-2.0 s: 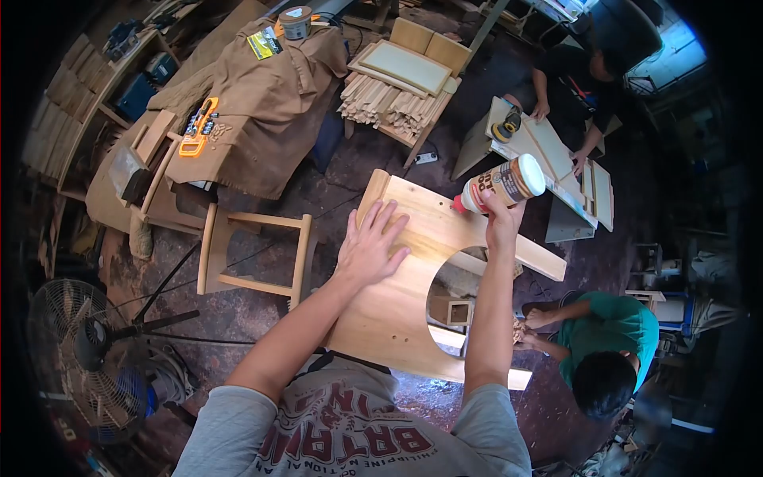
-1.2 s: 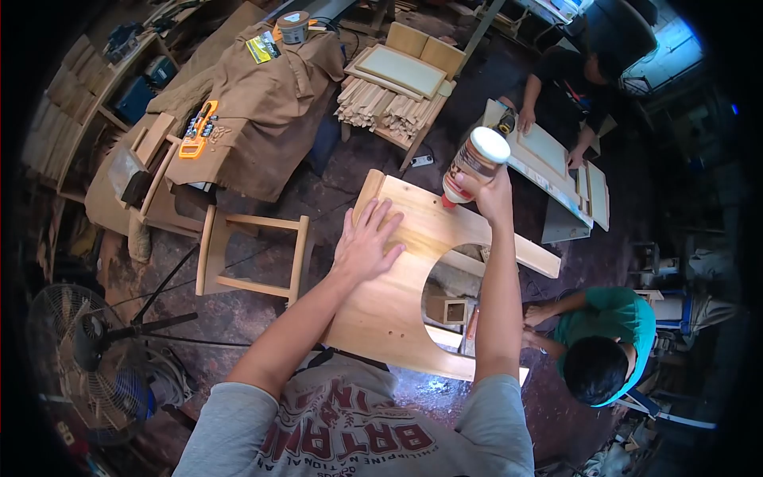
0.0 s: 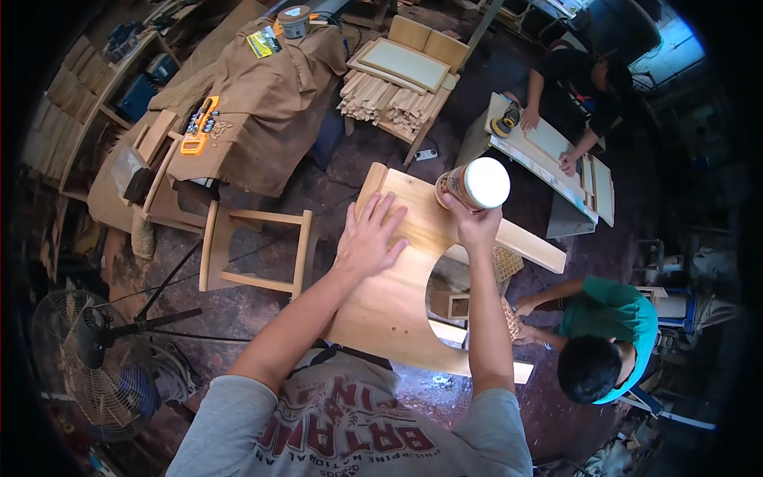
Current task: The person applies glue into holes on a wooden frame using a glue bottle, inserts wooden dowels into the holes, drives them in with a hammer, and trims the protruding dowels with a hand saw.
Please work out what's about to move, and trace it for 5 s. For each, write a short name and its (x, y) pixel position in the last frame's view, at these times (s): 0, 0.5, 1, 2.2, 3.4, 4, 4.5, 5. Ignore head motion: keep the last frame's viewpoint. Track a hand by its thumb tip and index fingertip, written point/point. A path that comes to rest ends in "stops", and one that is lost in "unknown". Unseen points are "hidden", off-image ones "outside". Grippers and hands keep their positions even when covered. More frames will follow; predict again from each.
wood glue bottle with red cap: (472, 186) (500, 161) (470, 337) (476, 357) (491, 348) (234, 219) (180, 163) (180, 162)
left hand: (404, 239)/(403, 206) (403, 240)/(402, 207) (404, 243)/(402, 210) (404, 242)/(402, 210) (388, 235)/(390, 211) (215, 227)/(230, 216) (174, 160)/(176, 168) (166, 167)/(166, 173)
right hand: (448, 191)/(478, 173) (485, 165)/(513, 147) (457, 349)/(489, 321) (449, 364)/(475, 344) (474, 357)/(499, 332) (226, 224)/(237, 217) (225, 167)/(228, 169) (219, 124)/(222, 122)

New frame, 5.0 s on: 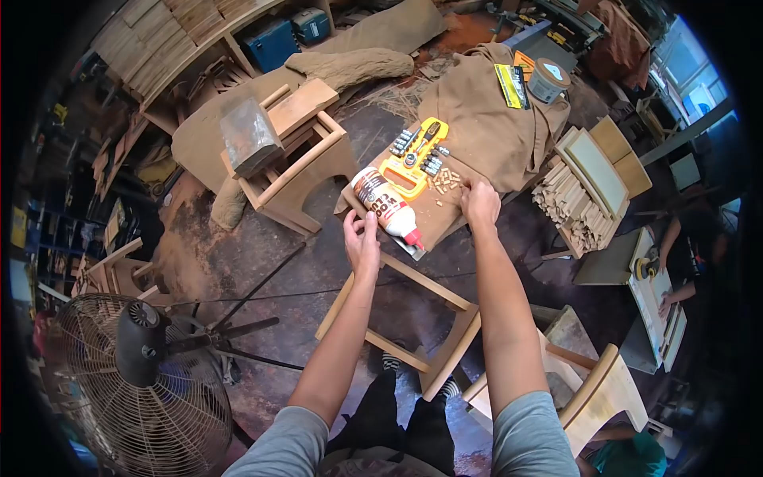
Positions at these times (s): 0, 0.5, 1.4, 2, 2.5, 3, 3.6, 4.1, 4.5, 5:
left hand: (371, 209)/(355, 207) (448, 182)/(448, 182) (473, 205)/(466, 200) (356, 348)/(350, 346) (314, 418)/(308, 416) (315, 424)/(312, 425) (379, 358)/(400, 354) (533, 463)/(543, 468) (550, 470)/outside outside
right hand: (465, 183)/(466, 180) (465, 346)/(464, 340) (484, 351)/(480, 342) (452, 170)/(456, 167) (460, 167)/(456, 167) (459, 177)/(460, 173) (443, 293)/(444, 290) outside outside outside/(571, 474)

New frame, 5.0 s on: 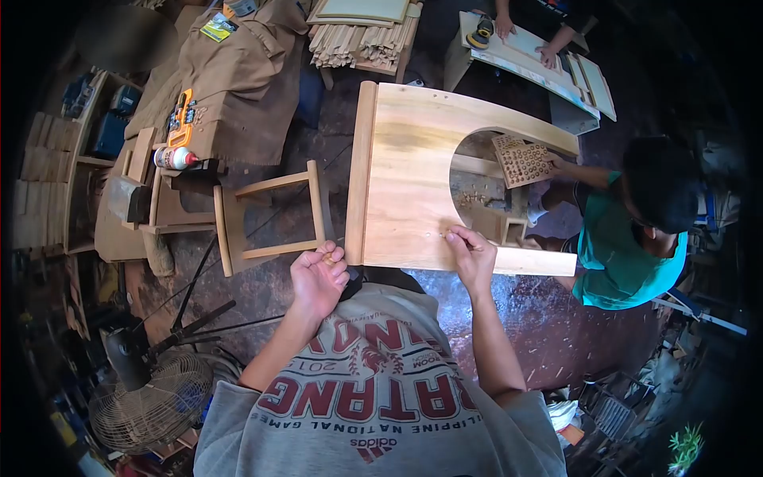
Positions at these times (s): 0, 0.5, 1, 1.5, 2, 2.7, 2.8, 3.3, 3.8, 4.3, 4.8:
small wooden dowel: hidden hidden (414, 259) (411, 259) (429, 236) stops
left hand: (319, 249)/(327, 246) (324, 238)/(331, 240) (390, 245)/(409, 253) (395, 252)/(410, 261) (360, 262)/(368, 259) (384, 218)/(402, 211) (389, 213)/(404, 203) (362, 227)/(368, 208) stops
right hand: (451, 232)/(452, 226) (442, 235)/(443, 231) (420, 261)/(421, 246) (412, 257)/(414, 250) (429, 236)/(431, 233) (392, 241)/(389, 229) (398, 231)/(395, 220) (450, 88)/(450, 85) stops

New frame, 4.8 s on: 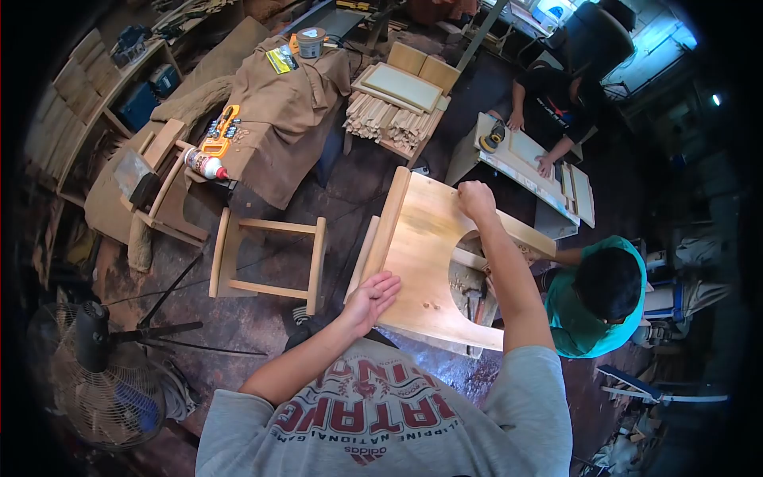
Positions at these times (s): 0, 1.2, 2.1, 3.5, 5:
hammer with wooden handle: hidden hidden (497, 301) (463, 407) (456, 339)
left hand: (382, 286)/(389, 270) (437, 247)/(440, 234) (443, 252)/(449, 238) (449, 252)/(450, 238) (444, 246)/(445, 228)
right hand: (464, 193)/(462, 190) (459, 188)/(458, 188) (524, 364)/(520, 362) (456, 425)/(456, 428) (463, 364)/(467, 349)

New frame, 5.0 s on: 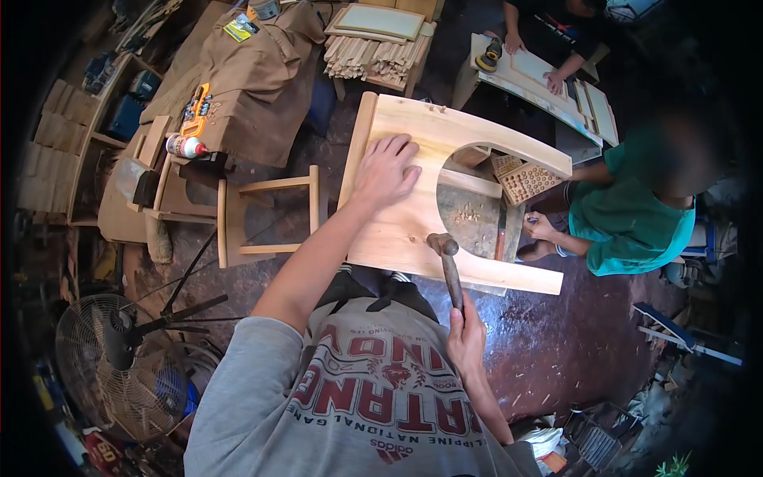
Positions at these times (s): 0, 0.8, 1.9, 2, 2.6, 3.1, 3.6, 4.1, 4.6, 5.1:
hammer with wooden handle: (452, 277) (459, 283) (450, 274) (453, 277) (437, 269) (446, 272) (477, 134) (479, 126) (467, 126) (470, 126)
right hand: (457, 308)/(463, 289) (449, 310)/(457, 294) (446, 303)/(453, 288) (446, 304)/(454, 288) (431, 302)/(439, 285) (437, 301)/(443, 284) (472, 160)/(475, 153) (470, 144)/(472, 139) (465, 143)/(465, 142) (470, 140)/(471, 139)

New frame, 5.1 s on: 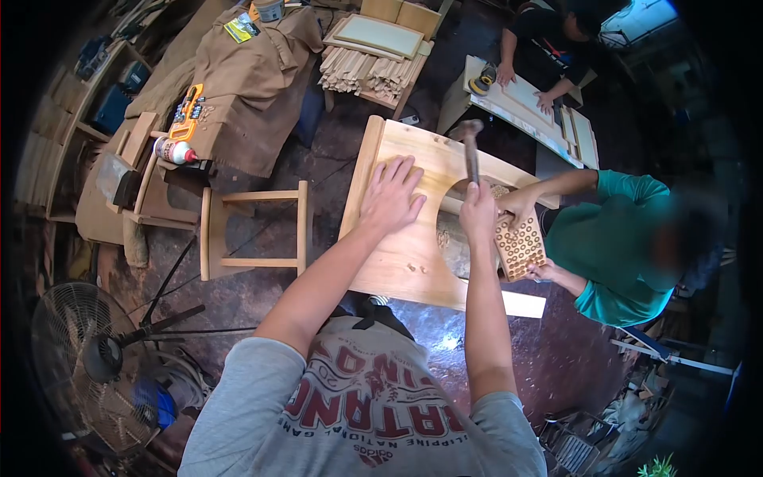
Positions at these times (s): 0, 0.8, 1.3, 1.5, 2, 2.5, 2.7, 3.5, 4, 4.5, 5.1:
hammer with wooden handle: (472, 160) (468, 158) (462, 150) (456, 153) (474, 156) (478, 227) (458, 229) (444, 225) (448, 220) stops
small hand saw with brown handle: (484, 253) (484, 253) (484, 253) (484, 253) (484, 253) (484, 253) (484, 253) (496, 250) (497, 279) (477, 365) (440, 324)
right hand: (478, 179)/(476, 176) (475, 180)/(475, 176) (465, 173)/(468, 167) (463, 176)/(466, 171) (480, 176)/(480, 175) (480, 247)/(485, 232) (459, 242)/(468, 227) (483, 275)/(492, 274) (488, 303)/(486, 301) (460, 398)/(466, 372) (422, 353)/(436, 329)

